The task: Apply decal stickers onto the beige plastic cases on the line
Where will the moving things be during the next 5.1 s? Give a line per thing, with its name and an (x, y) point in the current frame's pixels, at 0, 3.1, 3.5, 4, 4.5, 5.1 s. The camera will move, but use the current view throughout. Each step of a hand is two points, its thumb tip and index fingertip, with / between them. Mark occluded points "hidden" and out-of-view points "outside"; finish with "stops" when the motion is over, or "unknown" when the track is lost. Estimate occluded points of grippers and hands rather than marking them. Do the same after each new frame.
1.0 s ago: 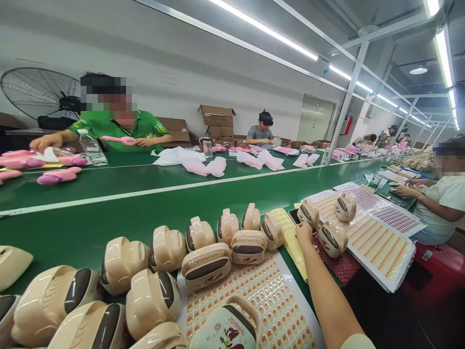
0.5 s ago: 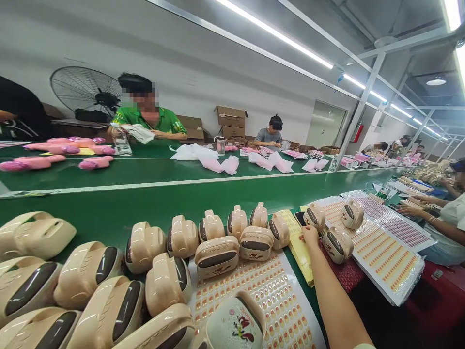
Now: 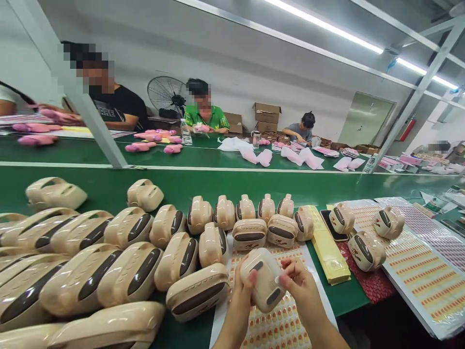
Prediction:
beige plastic case with handle and cartoon print: (262, 278) outside outside outside outside outside
left hand: (251, 268)/(249, 257) outside/(229, 318) outside/(257, 327) outside/(265, 336) outside/(266, 330) outside/(264, 330)
right hand: (280, 276)/(282, 281) outside outside outside outside outside

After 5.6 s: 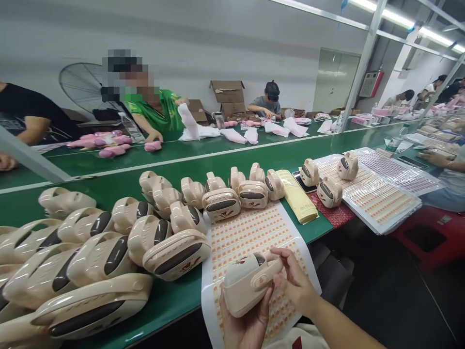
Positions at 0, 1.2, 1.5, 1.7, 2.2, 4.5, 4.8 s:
beige plastic case with handle and cartoon print: (249, 283) (243, 281) (263, 292) (266, 293) (266, 291) (280, 157) (280, 157)
left hand: (228, 285)/(243, 264) (218, 294)/(234, 264) (267, 321)/(249, 264) (269, 319)/(257, 267) (267, 315)/(258, 268) unknown
right hand: (274, 276)/(272, 254) (329, 274)/(331, 275) (290, 273)/(289, 271) (266, 285)/(267, 282) (268, 283)/(270, 282) (282, 176)/(282, 176) (297, 182)/(297, 198)

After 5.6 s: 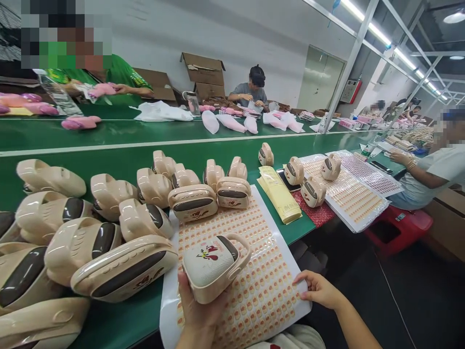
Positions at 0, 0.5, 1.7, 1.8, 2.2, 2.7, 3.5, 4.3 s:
beige plastic case with handle and cartoon print: (213, 266) (206, 264) (225, 266) (226, 265) (228, 269) (196, 275) (227, 276) (241, 293)
left hand: (177, 277)/(198, 247) (173, 279)/(194, 242) (205, 272)/(209, 250) (206, 271)/(209, 250) (210, 275)/(220, 246) (179, 276)/(186, 251) (232, 300)/(207, 260) (247, 313)/(239, 273)
right hand: (300, 301)/(294, 286) (295, 303)/(294, 304) (245, 261)/(246, 265) (245, 261)/(246, 266) (236, 269)/(253, 239) (295, 285)/(292, 263) (293, 261)/(294, 263) (246, 280)/(250, 278)

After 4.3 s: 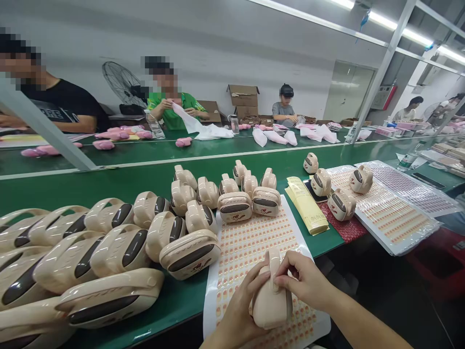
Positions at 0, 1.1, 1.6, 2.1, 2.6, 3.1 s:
beige plastic case with handle and cartoon print: (271, 294) hidden hidden hidden (255, 255) (255, 249)
right hand: (275, 282)/(280, 281) (302, 190)/(304, 190) stops

